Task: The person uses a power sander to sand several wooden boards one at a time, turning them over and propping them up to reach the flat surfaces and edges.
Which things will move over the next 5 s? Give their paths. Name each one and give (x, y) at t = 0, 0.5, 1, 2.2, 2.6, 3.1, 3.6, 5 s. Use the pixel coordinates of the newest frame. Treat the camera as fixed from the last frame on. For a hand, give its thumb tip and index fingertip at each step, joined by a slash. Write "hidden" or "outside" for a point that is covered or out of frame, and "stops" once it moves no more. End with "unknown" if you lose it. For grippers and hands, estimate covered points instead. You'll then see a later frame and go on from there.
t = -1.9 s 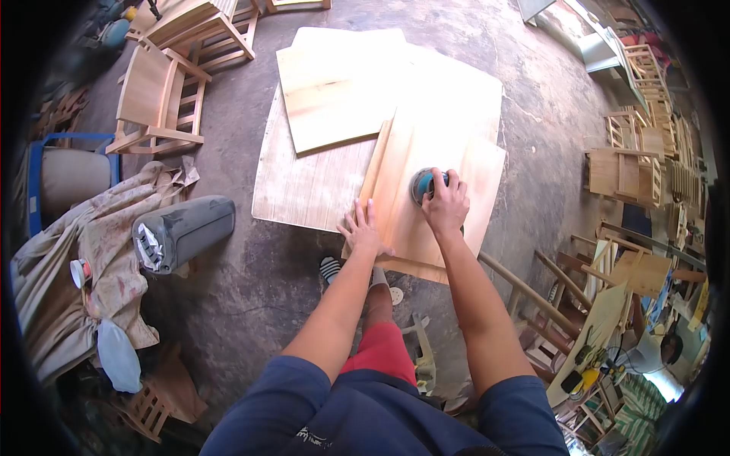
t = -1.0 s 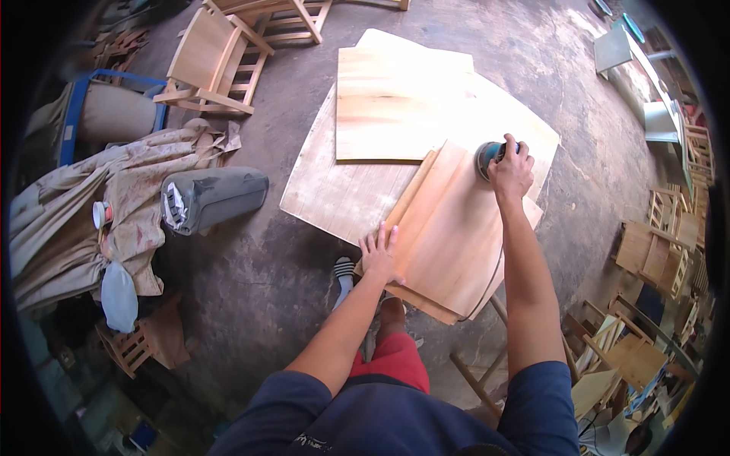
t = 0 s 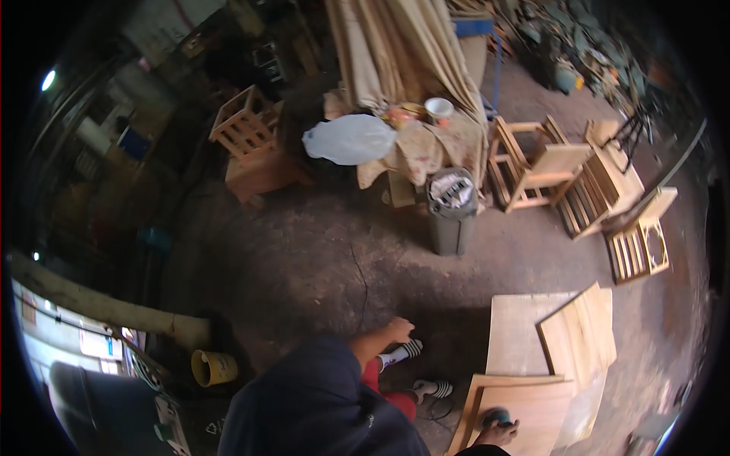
teal and black power sander: (495, 421) (491, 418) (488, 416) (548, 420) (573, 411) (568, 409) (519, 417) (580, 407)
left hand: (408, 341)/(410, 332) (361, 319)/(357, 309) (360, 319)/(357, 307) (474, 399)/(484, 381) (482, 408)/(506, 395) (482, 409)/(504, 394) (455, 368)/(457, 354) unknown
right hand: (501, 422)/(519, 421) (503, 405)/(513, 411) (505, 411)/(514, 417) (542, 424)/(561, 419) (571, 415)/(585, 409) (566, 413)/(580, 405) (512, 422)/(531, 418) (579, 412)/(591, 405)

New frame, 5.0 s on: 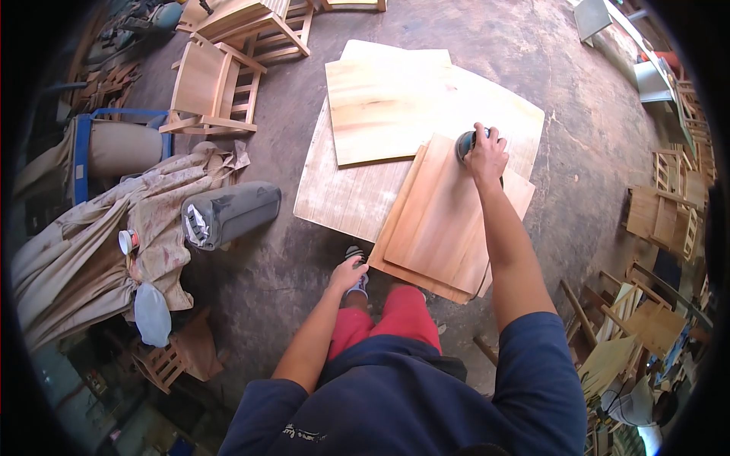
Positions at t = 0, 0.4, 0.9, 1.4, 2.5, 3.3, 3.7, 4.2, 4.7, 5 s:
teal and black power sander: (470, 146) (456, 162) (417, 252) (411, 274) (452, 151) (411, 260) (410, 246) (452, 178) (451, 163) (434, 205)
right hand: (477, 149)/(476, 127) (462, 168)/(463, 145) (422, 257)/(425, 239) (399, 293)/(422, 264) (453, 167)/(463, 145) (401, 282)/(418, 253) (403, 267)/(419, 238) (450, 197)/(462, 169) (452, 182)/(465, 155) (429, 225)/(444, 196)

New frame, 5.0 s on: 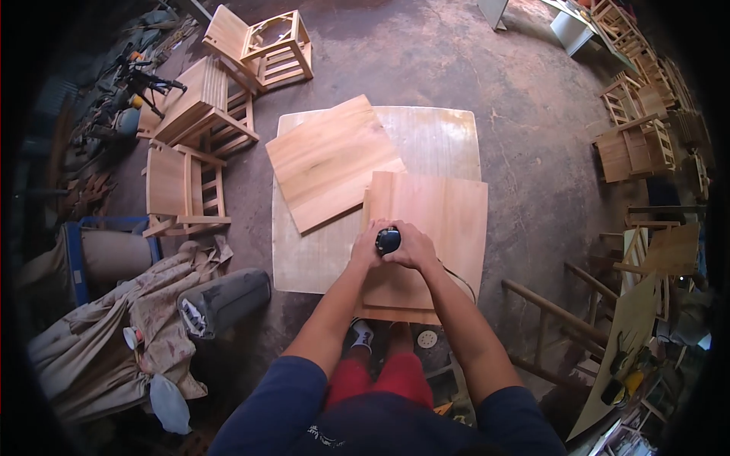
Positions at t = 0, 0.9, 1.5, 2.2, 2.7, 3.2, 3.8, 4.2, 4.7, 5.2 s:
teal and black power sander: (388, 239) (374, 297) (383, 205) (375, 173) (371, 181) (364, 249) (365, 312) (373, 268) (376, 180) (367, 205)
left hand: (393, 259)/(391, 223) (374, 311)/(377, 277) (385, 225)/(380, 190) (383, 194)/(369, 163) (377, 202)/(358, 173) (369, 263)/(362, 230) (367, 323)/(366, 289) (379, 287)/(375, 248) (379, 203)/(371, 170) (369, 225)/(362, 192)
right hand: (386, 259)/(392, 227) (371, 318)/(379, 286) (384, 222)/(386, 193) (379, 186)/(379, 162) (375, 195)/(376, 169) (361, 267)/(366, 236) (359, 332)/(364, 304) (370, 287)/(374, 256) (379, 193)/(380, 167) (369, 218)/(370, 191)

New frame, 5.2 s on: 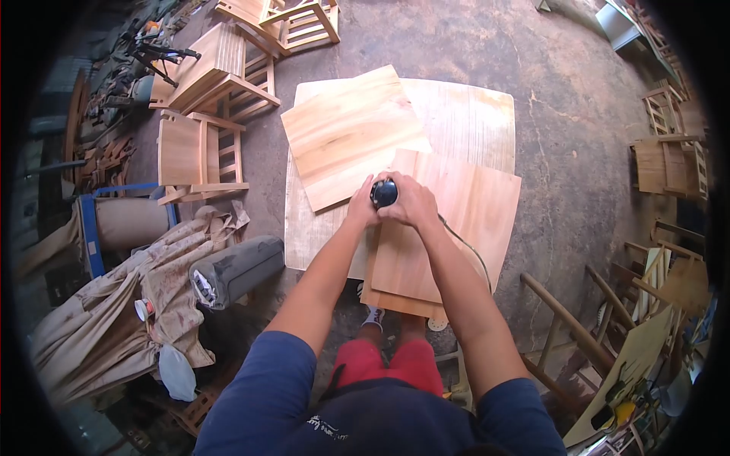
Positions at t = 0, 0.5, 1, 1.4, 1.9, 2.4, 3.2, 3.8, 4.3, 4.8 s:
teal and black power sander: (384, 193) (378, 283) (390, 279) (411, 200) (427, 145) (446, 241) (391, 327) (394, 251) (393, 172) (396, 260)
pinkish wooden board: (424, 226) (424, 226) (424, 226) (424, 226) (424, 226) (429, 237) (444, 246) stops
left hand: (386, 212)/(381, 175) (380, 290)/(382, 259) (389, 290)/(395, 254) (408, 220)/(411, 182) (428, 173)/(420, 134) (418, 177)/(426, 165) (392, 334)/(393, 305) (392, 263)/(399, 226) (389, 191)/(393, 160) (394, 272)/(399, 236)
right hand: (385, 211)/(388, 180) (369, 306)/(379, 274) (382, 302)/(393, 270) (409, 220)/(416, 188) (429, 160)/(432, 131) (445, 259)/(455, 231) (388, 346)/(383, 324) (394, 264)/(386, 236) (398, 179)/(388, 154) (394, 275)/(390, 246)

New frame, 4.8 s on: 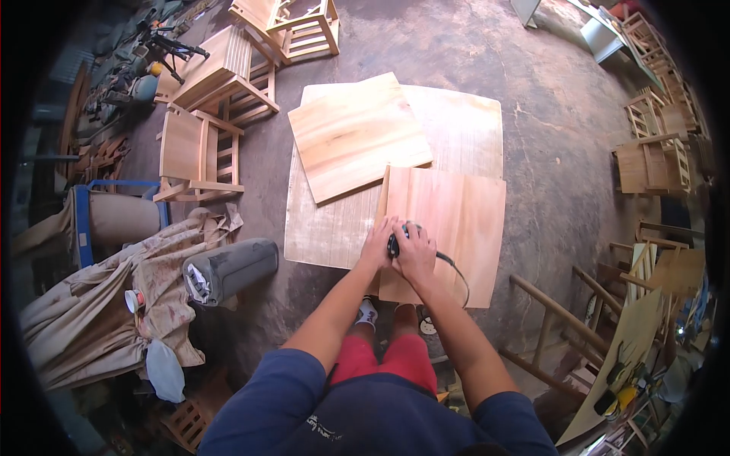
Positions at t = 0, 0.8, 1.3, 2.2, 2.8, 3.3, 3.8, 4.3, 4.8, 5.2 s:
teal and black power sander: (399, 242) (412, 280) (403, 195) (422, 255) (437, 292) (453, 193) (497, 189) (497, 279) (478, 298) (510, 233)
left hand: (395, 257)/(401, 221) (408, 294)/(413, 258) (404, 209)/(405, 177) (415, 264)/(423, 232) (428, 296)/(438, 269) (445, 208)/(446, 177) (483, 200)/(489, 174) (482, 277)/(494, 258) (466, 296)/(478, 274) (495, 238)/(505, 213)
right hand: (399, 254)/(396, 223) (411, 297)/(407, 269) (409, 198)/(403, 175) (424, 266)/(423, 242) (437, 307)/(436, 281) (461, 200)/(457, 176) (503, 196)/(502, 174) (496, 289)/(503, 266) (478, 308)/(485, 286) (513, 239)/(518, 215)

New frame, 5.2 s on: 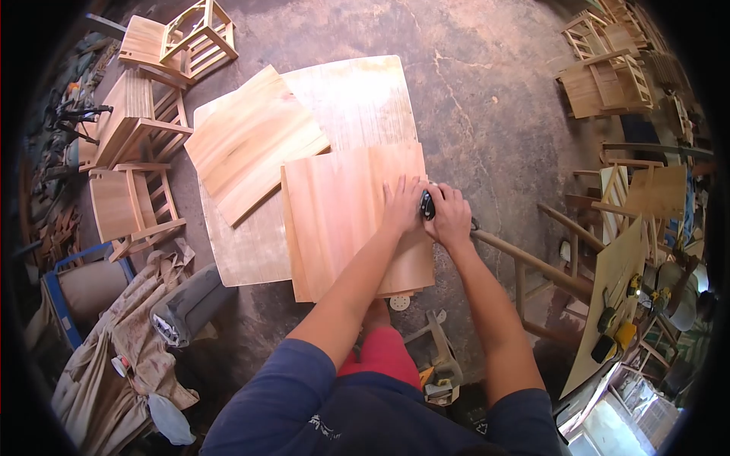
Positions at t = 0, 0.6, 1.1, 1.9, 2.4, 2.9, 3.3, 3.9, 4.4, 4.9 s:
teal and black power sander: (430, 204) (382, 151) (388, 256) (387, 219) (356, 134) (377, 248) (411, 292) (400, 290) (393, 279) (389, 284)
left hand: (418, 210)/(422, 181) (379, 167)/(377, 136) (381, 259)/(385, 230) (378, 221)/(384, 193) (353, 153)/(351, 123) (353, 250)/(363, 217) (378, 279)/(387, 261) (364, 308)/(370, 284) (338, 299)/(326, 267) (341, 324)/(327, 296)
right hand: (431, 212)/(428, 184) (390, 156)/(379, 132) (390, 272)/(384, 242) (388, 230)/(383, 200) (361, 140)/(349, 118) (383, 265)/(373, 237) (417, 309)/(417, 287) (406, 306)/(404, 283) (401, 292)/(396, 270) (396, 297)/(393, 275)

